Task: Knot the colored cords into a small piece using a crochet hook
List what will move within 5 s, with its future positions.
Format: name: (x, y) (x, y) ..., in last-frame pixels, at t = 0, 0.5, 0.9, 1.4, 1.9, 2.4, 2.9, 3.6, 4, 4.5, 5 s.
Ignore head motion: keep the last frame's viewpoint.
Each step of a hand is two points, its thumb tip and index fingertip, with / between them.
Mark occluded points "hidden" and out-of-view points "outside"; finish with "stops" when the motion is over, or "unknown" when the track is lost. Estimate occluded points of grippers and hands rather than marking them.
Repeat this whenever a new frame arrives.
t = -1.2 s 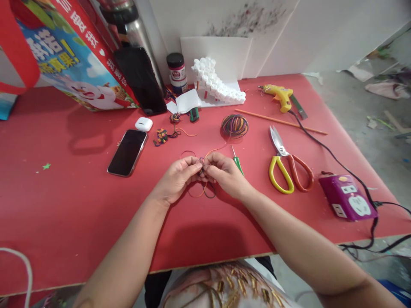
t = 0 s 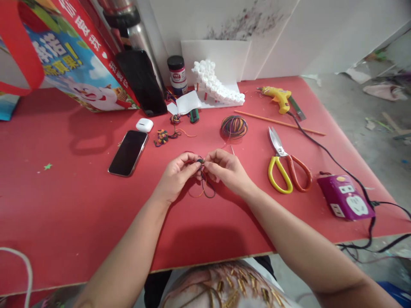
multicolored knotted cord piece: (202, 170) (203, 172) (203, 171) (202, 172) (202, 171) (201, 173) (202, 170) (202, 169) (202, 167) (202, 167) (197, 163)
left hand: (204, 164)/(201, 163) (206, 165)/(203, 168) (204, 163)/(201, 166) (203, 163)/(200, 167) (200, 159)/(199, 162) (201, 162)/(196, 174) (201, 159)/(199, 170) (203, 163)/(199, 170) (201, 165)/(199, 170) (202, 166)/(200, 170) (198, 159)/(194, 158)

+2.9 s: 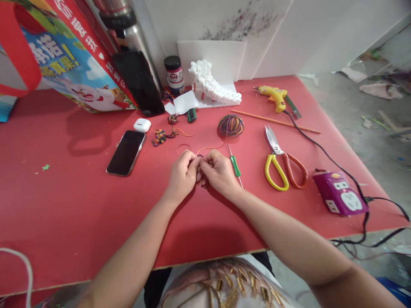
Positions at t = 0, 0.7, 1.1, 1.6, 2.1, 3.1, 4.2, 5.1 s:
multicolored knotted cord piece: (200, 169) (200, 168) (200, 166) (200, 166) (194, 162) (196, 166) stops
left hand: (199, 158)/(196, 169) (200, 162)/(196, 169) (198, 164)/(196, 168) (199, 165)/(197, 169) (196, 158)/(192, 157) (197, 160)/(193, 155) (200, 160)/(193, 158) (200, 160)/(193, 161)

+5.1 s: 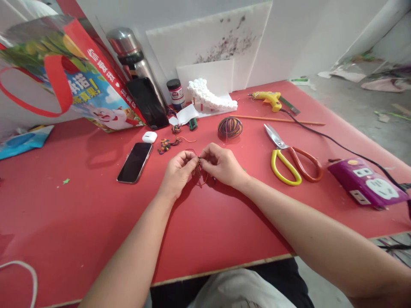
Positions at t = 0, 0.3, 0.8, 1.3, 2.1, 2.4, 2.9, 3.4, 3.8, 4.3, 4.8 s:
multicolored knotted cord piece: (200, 167) (200, 166) (201, 168) (202, 171) (201, 174) (200, 174) (200, 175) (200, 178) (201, 165) (203, 166) (205, 164)
left hand: (202, 159)/(196, 161) (202, 160)/(196, 159) (203, 162)/(197, 161) (203, 167)/(198, 166) (205, 171)/(199, 168) (203, 170)/(199, 168) (204, 170)/(199, 169) (204, 174)/(201, 173) (198, 152)/(200, 161) (203, 160)/(197, 163) (205, 157)/(200, 160)
right hand: (201, 162)/(203, 161) (198, 161)/(203, 160) (199, 163)/(203, 160) (199, 169)/(204, 166) (201, 171)/(205, 167) (200, 173)/(205, 168) (201, 171)/(204, 168) (200, 175)/(206, 172) (202, 155)/(208, 156) (204, 148)/(207, 151) (205, 151)/(209, 153)

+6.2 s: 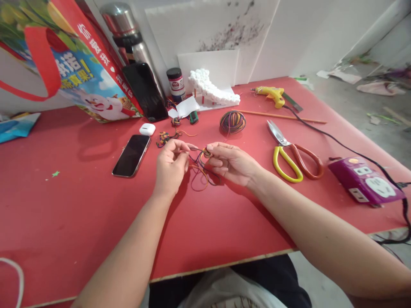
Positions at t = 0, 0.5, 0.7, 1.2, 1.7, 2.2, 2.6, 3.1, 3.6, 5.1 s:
left hand: (191, 151)/(188, 152) (202, 155)/(200, 156) (205, 152)/(201, 156) (205, 155)/(202, 161) (203, 157)/(200, 157) (206, 157)/(200, 159) (210, 159)/(202, 162) (214, 163)/(208, 169) (207, 151)/(195, 169) (196, 143)/(193, 158)
right hand: (206, 149)/(210, 151) (205, 150)/(208, 152) (203, 151)/(208, 154) (200, 149)/(207, 157) (203, 149)/(209, 156) (204, 146)/(208, 156) (199, 158)/(209, 159) (203, 160)/(211, 169) (197, 156)/(202, 169) (200, 154)/(205, 167)

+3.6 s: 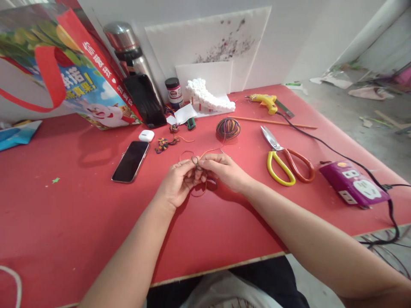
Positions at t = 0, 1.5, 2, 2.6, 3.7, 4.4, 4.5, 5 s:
multicolored knotted cord piece: (197, 166) (196, 164) (201, 162) (198, 164) (198, 171) (197, 172) (199, 174) (197, 180)
left hand: (203, 158)/(192, 175) (194, 149)/(190, 165) (186, 143)/(187, 160) (183, 146)/(188, 161) (178, 152)/(177, 162) (182, 147)/(186, 157) (185, 146)/(191, 154) (192, 151)/(198, 159)
right hand: (195, 162)/(199, 175) (197, 160)/(202, 172) (200, 158)/(203, 167) (196, 162)/(200, 171) (195, 173)/(198, 183) (192, 173)/(196, 184) (192, 174)/(196, 182) (199, 182)/(201, 189)

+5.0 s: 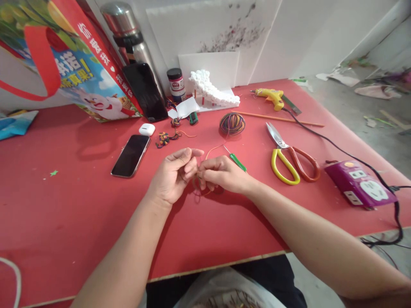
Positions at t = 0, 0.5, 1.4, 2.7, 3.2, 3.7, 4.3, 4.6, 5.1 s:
left hand: (195, 147)/(201, 154) (182, 144)/(179, 159) (177, 149)/(172, 161) (197, 151)/(200, 164) (201, 158)/(190, 176) (211, 162)/(207, 188) (207, 141)/(205, 178) (207, 141)/(206, 177) (205, 144)/(205, 174)
right hand: (201, 178)/(203, 186) (195, 176)/(201, 185) (196, 178)/(203, 190) (206, 162)/(208, 169) (203, 169)/(205, 177) (204, 176)/(205, 186) (201, 169)/(207, 182) stops

